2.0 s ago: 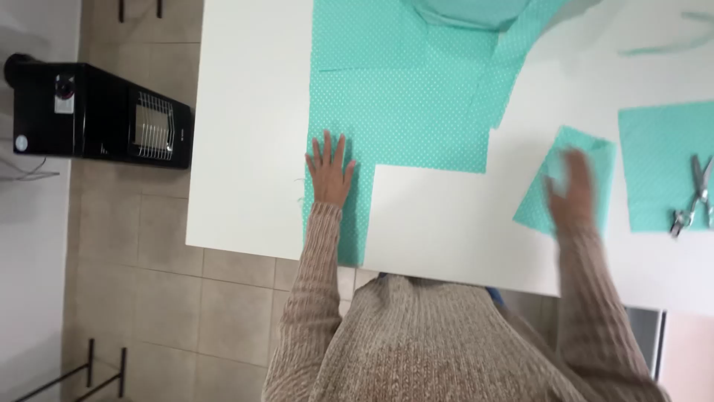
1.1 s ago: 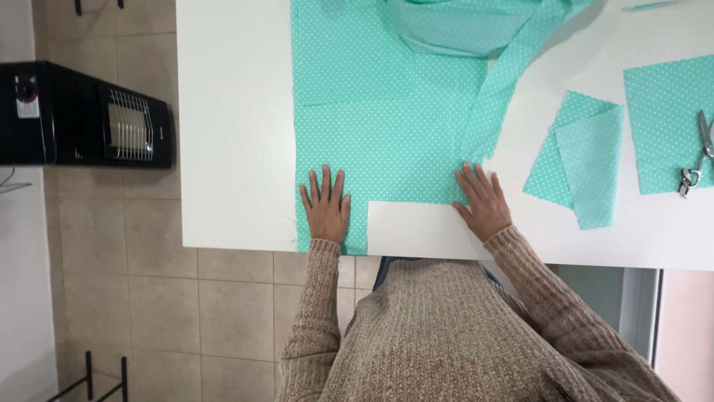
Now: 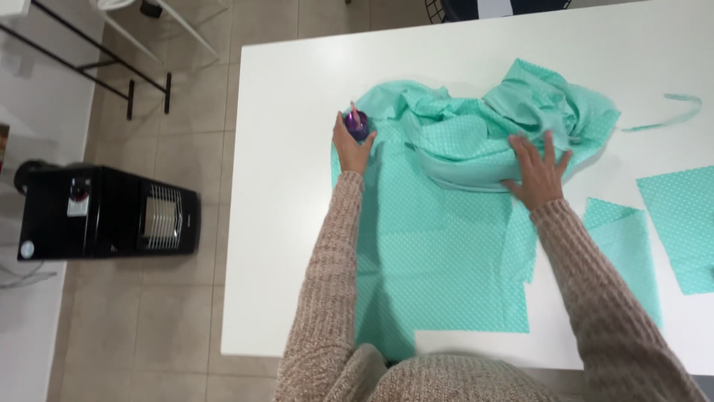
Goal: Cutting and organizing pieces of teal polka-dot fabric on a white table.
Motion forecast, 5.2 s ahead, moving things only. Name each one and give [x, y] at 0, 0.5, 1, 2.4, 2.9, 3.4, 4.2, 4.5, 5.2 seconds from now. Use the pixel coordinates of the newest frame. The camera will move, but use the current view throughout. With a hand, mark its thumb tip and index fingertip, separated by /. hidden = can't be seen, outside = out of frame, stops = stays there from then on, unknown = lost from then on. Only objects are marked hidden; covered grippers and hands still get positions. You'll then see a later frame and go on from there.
large teal polka-dot fabric: [452, 201] [437, 164] [519, 237] stops
teal polka-dot fabric square: [404, 195] [404, 195] [404, 195] [655, 357] outside outside outside outside outside
purple cup with pencil: [356, 123] [353, 133] [292, 191] [547, 273] stops
left hand: [377, 134]/[340, 112] [367, 145]/[347, 123] [310, 199]/[286, 178] [630, 366]/[590, 386] outside outside outside outside outside
right hand: [507, 181]/[511, 136] [524, 43]/[530, 10] [437, 178]/[465, 157] outside outside outside outside outside outside

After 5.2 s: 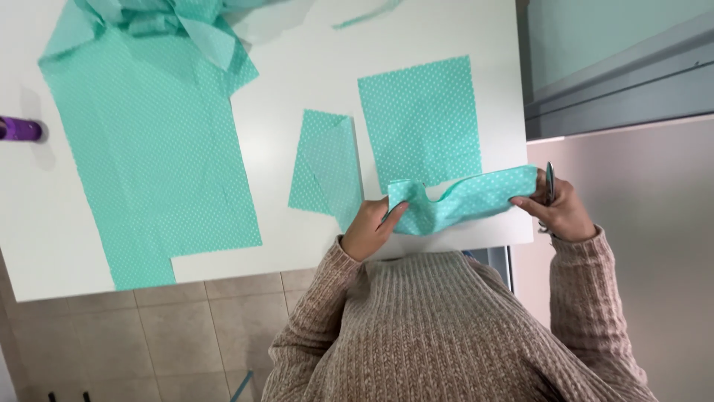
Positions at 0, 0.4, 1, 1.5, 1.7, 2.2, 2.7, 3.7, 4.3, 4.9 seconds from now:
teal polka-dot fabric square: [421, 123] [421, 123] [427, 84] [432, 30] [447, 59] [418, 94] [419, 86] [421, 88] [416, 83] [414, 83]
teal polka-dot fabric square: [460, 201] [450, 190] [432, 186] stops
metal scissors: [549, 199] [558, 183] [503, 168] [459, 155] [501, 117] [496, 91] [492, 71] [497, 83] [481, 67] [475, 67]
left hand: [405, 207]/[407, 206] [386, 193]/[369, 206] [402, 85]/[397, 68] [423, 5]/outside [453, 101]/[444, 107] [384, 146]/[390, 140] [376, 90]/[371, 92] [368, 102]/[364, 93] [367, 108]/[354, 91] [365, 111]/[366, 101]
right hand: [515, 205]/[517, 193] [526, 185]/[541, 198] [436, 181]/[423, 172] [454, 161]/[443, 146] [469, 115]/[474, 88] [479, 142]/[479, 135] [460, 66]/[469, 65] [472, 73]/[481, 68] [465, 67]/[475, 66] [461, 72]/[468, 70]

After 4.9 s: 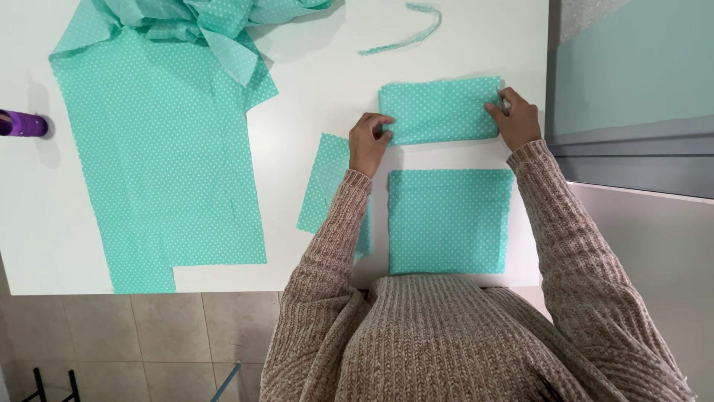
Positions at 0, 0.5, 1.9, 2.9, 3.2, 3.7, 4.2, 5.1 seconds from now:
teal polka-dot fabric square: [441, 111] [440, 109] [436, 110] [462, 132] [458, 128] stops
metal scissors: [504, 104] [501, 103] [531, 162] [545, 121] [542, 109] [532, 118] [544, 120] [525, 128]
left hand: [390, 134]/[393, 124] [388, 136]/[389, 119] [449, 141]/[448, 108] [411, 114]/[414, 104] [394, 117]/[399, 98] [397, 132]/[405, 111] [398, 141]/[411, 108] [405, 142]/[417, 112]
right hand: [487, 105]/[494, 104] [485, 103]/[494, 102] [491, 140]/[490, 117] [517, 111]/[524, 100] [523, 114]/[527, 100] [516, 126]/[517, 115] [518, 115]/[522, 109] [497, 125]/[508, 131]

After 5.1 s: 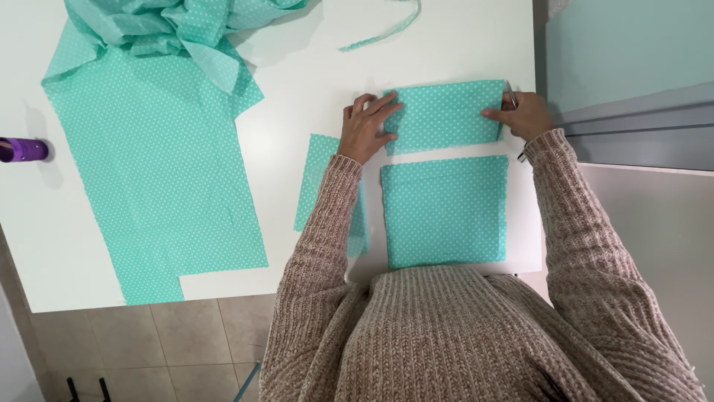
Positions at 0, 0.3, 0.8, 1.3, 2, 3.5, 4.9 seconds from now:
metal scissors: [514, 112] [515, 110] [512, 110] [515, 88] [432, 109] [514, 172] [515, 229]
left hand: [392, 135]/[402, 104] [392, 136]/[401, 106] [390, 141]/[400, 109] [389, 141]/[393, 95] [391, 141]/[397, 96] [424, 221]/[439, 197] [317, 219]/[302, 201]
right hand: [485, 111]/[498, 116] [489, 108]/[500, 111] [487, 121]/[501, 116] [498, 99]/[516, 88] [427, 101]/[437, 103] [508, 169]/[509, 168] [513, 233]/[523, 229]

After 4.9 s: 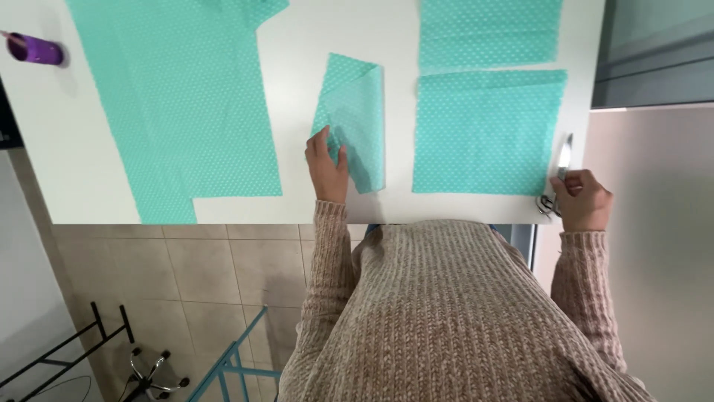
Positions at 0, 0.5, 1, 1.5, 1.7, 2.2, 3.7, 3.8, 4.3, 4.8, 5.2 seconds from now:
small teal polka-dot fabric piece: [354, 121] [358, 123] [384, 113] [379, 116] [376, 114] [359, 120] [353, 194] [343, 166] [346, 140] [373, 146] [382, 143]
metal scissors: [559, 179] [559, 179] [565, 181] [569, 184] [580, 182] [591, 179] [396, 156] [398, 155] [431, 199] [443, 145] [448, 133]
left hand: [343, 150]/[329, 127] [353, 117]/[335, 96] [366, 105]/[363, 63] [382, 174]/[387, 155] [387, 180]/[383, 156] [354, 190]/[358, 165] [323, 165]/[327, 149] [306, 150]/[306, 138] [311, 182]/[325, 185] [334, 151]/[332, 148] [343, 134]/[335, 128]
right hand: [556, 183]/[568, 178] [563, 189]/[571, 182] [561, 190]/[575, 189] [560, 187]/[580, 192] [571, 185]/[589, 186] [588, 181]/[601, 169] [388, 145]/[392, 133] [392, 132]/[393, 127] [416, 191]/[415, 186] [428, 150]/[438, 146] [425, 139]/[442, 137]

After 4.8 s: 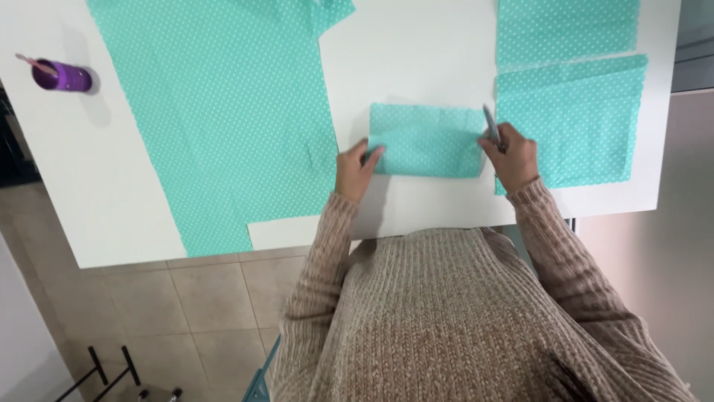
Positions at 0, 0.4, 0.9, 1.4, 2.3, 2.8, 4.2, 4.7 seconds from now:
small teal polka-dot fabric piece: [426, 141] [432, 137] [433, 137] [434, 139] [435, 138] [370, 221] [206, 184] [196, 180]
metal scissors: [494, 134] [495, 122] [493, 119] [496, 124] [499, 179] [451, 182] [263, 153] [256, 149]
left hand: [385, 149]/[380, 147] [392, 131]/[380, 126] [388, 144]/[376, 140] [381, 141]/[377, 145] [474, 191]/[470, 137] [343, 227]/[341, 226] [163, 193]/[154, 173] [154, 187]/[133, 162]
right hand: [478, 140]/[488, 136] [471, 130]/[488, 126] [478, 128]/[493, 125] [482, 131]/[495, 128] [491, 186]/[488, 173] [436, 200]/[435, 194] [254, 165]/[256, 157] [248, 161]/[247, 153]

